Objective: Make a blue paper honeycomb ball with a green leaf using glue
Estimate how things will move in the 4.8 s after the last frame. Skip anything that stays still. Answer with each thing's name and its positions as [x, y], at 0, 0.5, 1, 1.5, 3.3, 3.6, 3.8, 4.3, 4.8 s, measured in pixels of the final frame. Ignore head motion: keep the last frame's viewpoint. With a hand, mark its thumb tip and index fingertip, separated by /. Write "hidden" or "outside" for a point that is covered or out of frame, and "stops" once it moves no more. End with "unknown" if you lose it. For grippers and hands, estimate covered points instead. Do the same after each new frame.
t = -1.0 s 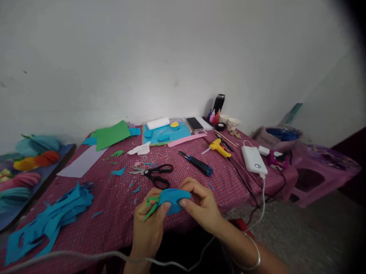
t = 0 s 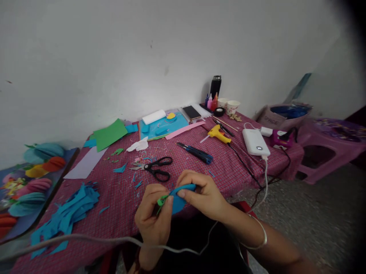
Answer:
blue paper honeycomb ball with green leaf: [177, 196] [180, 191] [173, 189] [168, 182] [156, 148] [152, 151] [151, 149] [159, 155] [166, 155]
yellow hot glue gun: [217, 132] [217, 132] [217, 132] [217, 132] [216, 131] [227, 116] [201, 118] [178, 139] [175, 142]
left hand: [168, 196]/[171, 199] [176, 193]/[174, 193] [169, 187]/[164, 187] [170, 187]/[164, 187] [154, 150]/[154, 144] [151, 146]/[153, 147] [149, 141]/[150, 153] [160, 151]/[161, 153] [163, 153]/[168, 152]
right hand: [178, 192]/[180, 197] [178, 184]/[182, 187] [176, 192]/[177, 189] [178, 183]/[184, 188] [220, 139]/[218, 132] [222, 125]/[223, 120] [200, 128]/[197, 127] [169, 150]/[169, 142] [169, 152]/[170, 146]

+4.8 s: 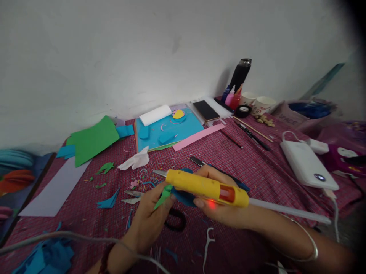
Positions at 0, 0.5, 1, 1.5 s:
blue paper honeycomb ball with green leaf: [183, 196] [183, 198] [165, 183] [170, 189]
yellow hot glue gun: [207, 188] [211, 185] [215, 186] [208, 192]
left hand: [177, 192]/[185, 187] [179, 195]/[187, 191] [170, 186]/[174, 181] [170, 190]/[177, 183]
right hand: [193, 203]/[194, 190] [196, 201]/[196, 185] [212, 210]/[211, 195] [211, 220]/[208, 199]

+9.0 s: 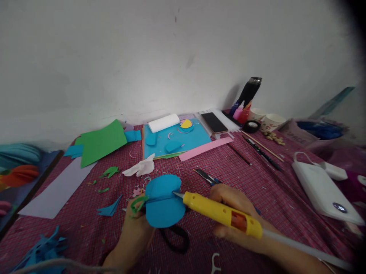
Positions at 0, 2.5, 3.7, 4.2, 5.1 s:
blue paper honeycomb ball with green leaf: [164, 200] [157, 218] [167, 228] [175, 231] [172, 230]
yellow hot glue gun: [222, 214] [263, 160] stops
left hand: [164, 208]/[151, 213] [164, 219]/[161, 223] [172, 230]/[167, 244] [176, 236]/[172, 256] [176, 232]/[172, 227]
right hand: [218, 241]/[217, 217] [169, 233]/[168, 222] [172, 221]/[179, 210] [173, 242]/[174, 237] [176, 229]/[181, 226]

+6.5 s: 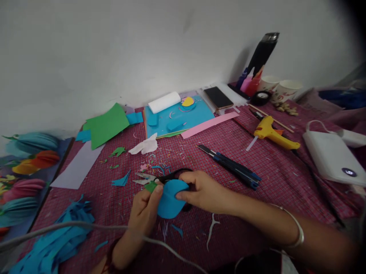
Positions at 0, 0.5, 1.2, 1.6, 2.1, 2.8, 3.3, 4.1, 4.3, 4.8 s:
blue paper honeycomb ball with green leaf: [171, 198] [168, 189] [173, 206] [166, 209] [162, 205] [169, 210] [167, 193] [166, 194] [169, 187] [180, 170]
left hand: [167, 186]/[168, 197] [166, 185]/[162, 186] [167, 212]/[176, 215] [165, 214]/[170, 221] [162, 204]/[159, 211] [160, 191]/[158, 201] [161, 189]/[159, 186] [158, 186]/[154, 171] [148, 195]/[152, 176] [169, 166]/[168, 168]
right hand: [177, 198]/[183, 197] [178, 188]/[182, 188] [184, 199]/[175, 206] [173, 209]/[171, 209] [169, 205]/[171, 208] [178, 189]/[176, 196] [183, 181]/[173, 175] [181, 190]/[175, 189] [191, 187]/[182, 184] [184, 169]/[183, 165]

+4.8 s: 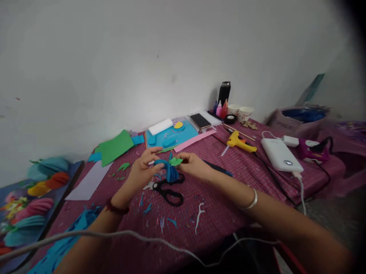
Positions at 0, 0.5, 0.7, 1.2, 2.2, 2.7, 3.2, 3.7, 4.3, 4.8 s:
blue paper honeycomb ball with green leaf: [170, 167] [174, 153] [174, 156] [178, 154] [175, 163] [172, 159] [171, 157] [174, 158] [172, 154] [176, 159]
left hand: [163, 164]/[163, 167] [170, 154]/[171, 157] [171, 156]/[173, 160] [174, 162]/[170, 157] [174, 162]/[170, 166] [173, 160]/[171, 162] [171, 159]/[169, 161] [173, 160]/[171, 164] [168, 154]/[166, 163] [174, 160]/[172, 168]
right hand: [173, 167]/[173, 165] [177, 155]/[175, 156] [179, 157]/[178, 158] [182, 156]/[181, 157] [179, 160]/[179, 162] [181, 153]/[180, 154] [181, 154]/[179, 155] [179, 153]/[184, 160] [180, 152]/[181, 150] [180, 155]/[182, 161]

